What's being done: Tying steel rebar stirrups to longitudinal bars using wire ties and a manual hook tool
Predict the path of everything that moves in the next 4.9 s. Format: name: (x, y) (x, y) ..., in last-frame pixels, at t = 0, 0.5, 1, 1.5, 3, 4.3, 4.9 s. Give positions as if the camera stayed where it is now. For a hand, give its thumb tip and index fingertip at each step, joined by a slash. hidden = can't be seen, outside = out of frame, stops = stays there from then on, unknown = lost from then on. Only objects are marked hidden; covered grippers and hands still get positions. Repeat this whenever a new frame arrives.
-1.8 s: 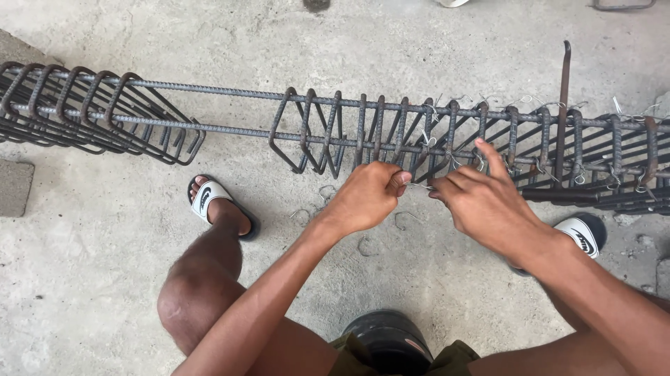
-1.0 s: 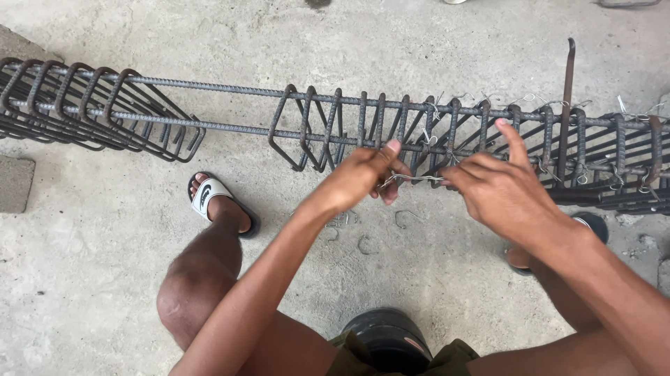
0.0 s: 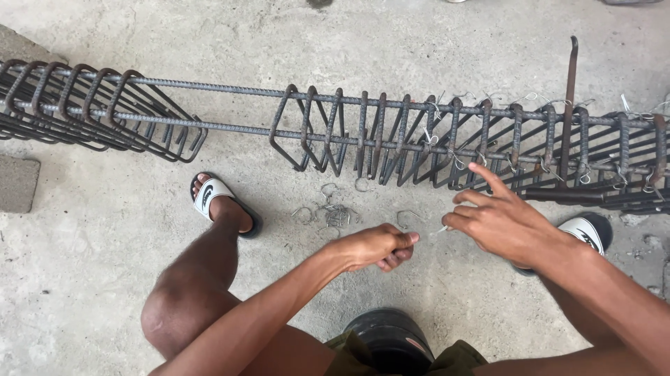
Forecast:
thin silver tie wire: (437, 232) (429, 174) (432, 175) (426, 167) (429, 183) (426, 153) (453, 138)
left hand: (418, 235)/(400, 256) (423, 169)/(416, 193) (424, 169)/(420, 182) (416, 148)/(418, 156) (438, 165)/(418, 193) (405, 124)/(393, 162) (384, 116)/(366, 111)
right hand: (486, 227)/(452, 221) (436, 184)/(447, 182) (450, 177)/(448, 173) (444, 184)/(433, 188) (445, 199)/(431, 193) (460, 165)/(456, 157) (483, 156)/(476, 150)

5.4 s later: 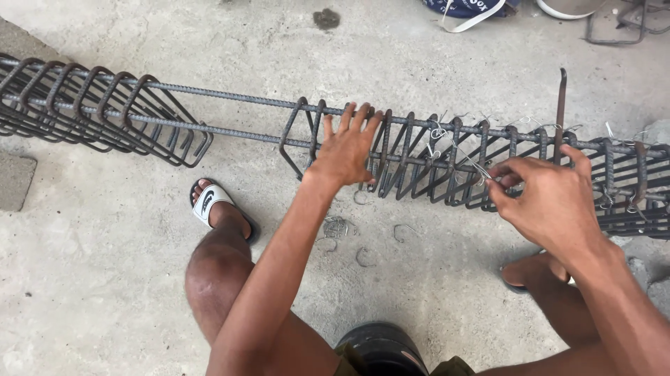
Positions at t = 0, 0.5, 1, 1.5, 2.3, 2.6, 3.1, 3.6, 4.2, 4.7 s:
thin silver tie wire: (473, 163) (468, 171) (469, 170) (466, 175) (470, 177) (470, 176) (494, 168) (494, 173) (497, 169) (496, 155)
left hand: (369, 183)/(382, 107) (360, 176)/(377, 103) (359, 174)/(377, 103) (374, 179)/(390, 107) (391, 186)/(413, 107) (396, 184)/(413, 111) (426, 166)/(426, 148) (422, 164)/(432, 155) (446, 187)/(456, 161) (426, 165)/(423, 162)
right hand: (497, 187)/(495, 178) (496, 198)/(491, 187) (496, 196)/(494, 187) (492, 201)/(490, 191) (497, 202)/(491, 191) (496, 199)/(492, 191) (520, 196)/(517, 187) (519, 200)/(514, 189) (525, 197)/(520, 186) (518, 183)/(517, 174)

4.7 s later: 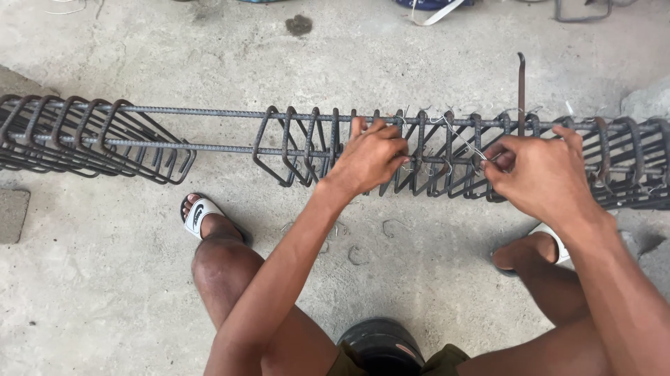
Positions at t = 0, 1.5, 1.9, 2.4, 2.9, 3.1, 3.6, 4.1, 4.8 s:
thin silver tie wire: (469, 144) (399, 234) (412, 171) hidden hidden hidden hidden hidden hidden
left hand: (404, 160)/(401, 157) (374, 228)/(377, 254) (388, 167)/(388, 184) (362, 109)/(355, 118) (370, 118)/(371, 126) (372, 122)/(370, 130) (370, 122)/(371, 125) (375, 121)/(379, 115) (376, 112)/(382, 103)
right hand: (493, 169)/(491, 161) (423, 235)/(437, 234) (435, 182)/(445, 180) (430, 143)/(439, 143) (407, 143)/(413, 148) (400, 142)/(406, 144) (398, 146)/(402, 147) (412, 145)/(406, 146) (404, 149)/(402, 150)

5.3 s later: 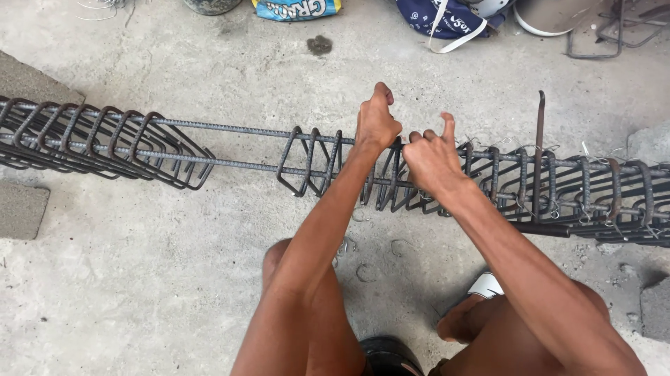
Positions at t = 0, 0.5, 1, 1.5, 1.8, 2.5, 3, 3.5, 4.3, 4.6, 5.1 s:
thin silver tie wire: hidden (394, 124) (394, 127) (394, 132) (394, 138) (389, 128) (387, 130) (389, 131) (394, 131) stops
left hand: (390, 122)/(389, 103) (394, 128)/(389, 113) (395, 128)/(396, 122) (390, 125)/(390, 128) (393, 128)/(392, 128) (383, 134)/(392, 127) (383, 132)/(391, 127) (383, 140)/(391, 134) (389, 142)/(393, 135) (389, 137)/(393, 129) (393, 117)/(392, 124)
right hand: (425, 158)/(414, 158) (416, 151)/(410, 147) (408, 149)/(410, 146) (406, 148)/(409, 141) (400, 144)/(406, 140) (398, 130)/(401, 130) (401, 128)/(399, 128) (403, 128)/(397, 123) (395, 129)/(398, 124) (399, 127)/(397, 126) (401, 132)/(401, 133)

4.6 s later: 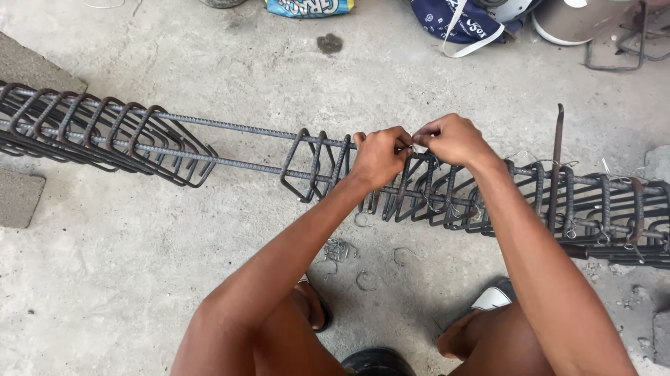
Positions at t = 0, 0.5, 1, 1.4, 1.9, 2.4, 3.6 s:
left hand: (407, 152)/(411, 145) (412, 132)/(410, 139) (411, 135)/(406, 139) (407, 133)/(411, 135) (408, 135)/(412, 138) (413, 138)/(410, 141) (429, 137)/(415, 141)
right hand: (418, 142)/(416, 141) (421, 149)/(420, 149) (417, 157)/(419, 148) (421, 147)/(422, 142) (418, 147)/(420, 141) (419, 155)/(422, 152) (556, 238)/(579, 204)

